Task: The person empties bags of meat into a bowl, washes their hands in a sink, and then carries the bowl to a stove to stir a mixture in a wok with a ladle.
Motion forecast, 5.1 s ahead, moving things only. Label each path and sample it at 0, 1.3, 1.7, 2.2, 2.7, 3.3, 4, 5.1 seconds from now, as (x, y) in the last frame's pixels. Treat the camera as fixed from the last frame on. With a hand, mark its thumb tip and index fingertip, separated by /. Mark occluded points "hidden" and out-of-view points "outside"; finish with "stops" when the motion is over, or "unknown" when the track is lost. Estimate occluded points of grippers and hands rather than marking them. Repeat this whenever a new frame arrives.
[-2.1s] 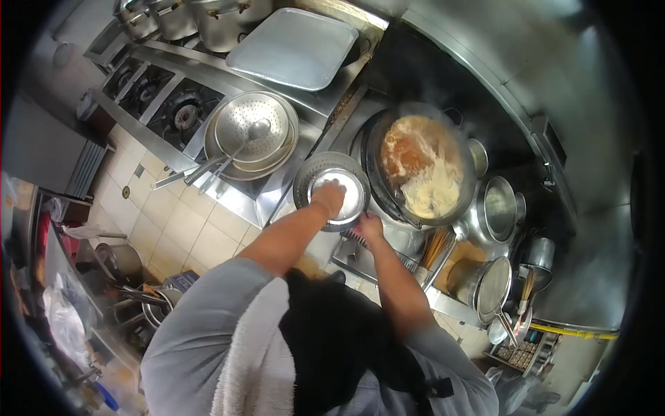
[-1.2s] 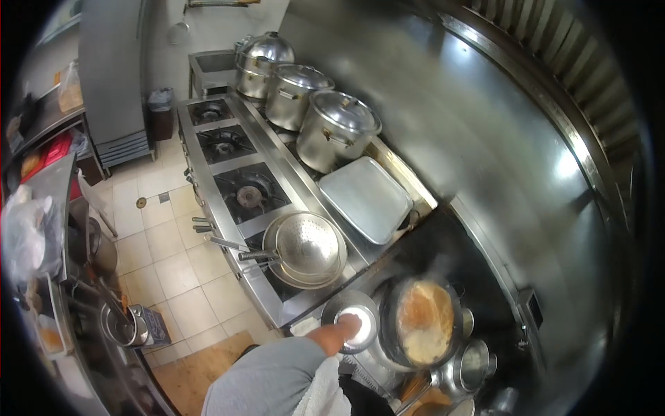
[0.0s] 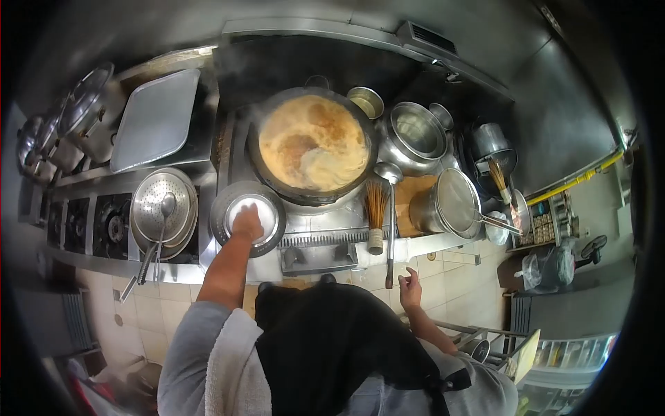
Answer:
right hand: (402, 276)/(409, 266) (405, 293)/(413, 285) (414, 279)/(420, 271) (394, 381)/(393, 361) (476, 340)/(489, 331) (404, 300)/(408, 288) (404, 297)/(410, 286) (386, 274)/(396, 270)

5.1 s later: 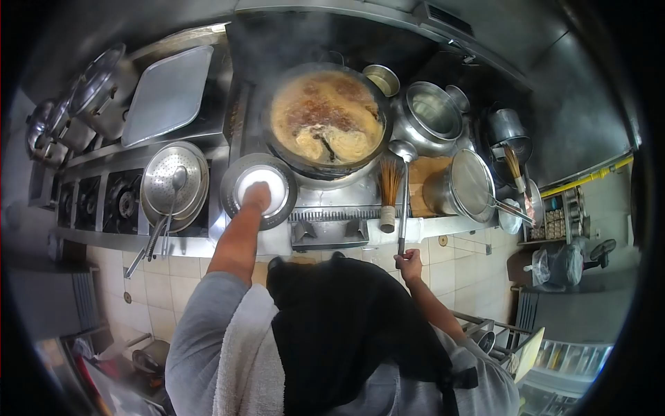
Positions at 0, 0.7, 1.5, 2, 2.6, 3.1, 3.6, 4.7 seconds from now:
long steel ladle with wooden handle tip: (404, 189) (413, 181) (410, 171) (394, 171) (401, 173) (377, 171) (374, 171) (437, 137)
left hand: (264, 188)/(264, 188) (266, 205)/(270, 181) (264, 190)/(263, 186) (265, 197)/(267, 186) (268, 192)/(269, 185) (267, 195)/(267, 191) (266, 192)/(267, 193) (275, 194)/(274, 183)
right hand: (396, 254)/(407, 250) (404, 237)/(408, 238) (423, 235)/(427, 205) (415, 230)/(414, 197) (411, 225)/(413, 198) (394, 224)/(394, 196) (411, 239)/(404, 210) (442, 146)/(442, 144)

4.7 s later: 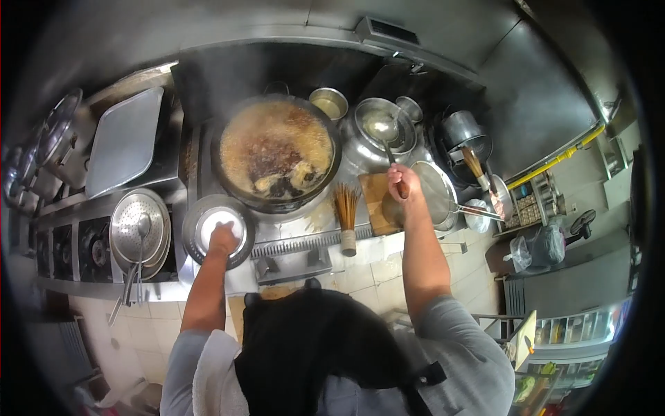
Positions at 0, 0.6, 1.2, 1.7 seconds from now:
long steel ladle with wooden handle tip: (390, 153) (394, 199) (368, 207) (366, 211)
left hand: (234, 233)/(232, 222) (226, 230)/(228, 223) (230, 230)/(227, 225) (225, 240)/(222, 241)
right hand: (393, 164)/(393, 162) (402, 237)/(405, 220) (379, 250)/(381, 235) (341, 278)/(340, 272)

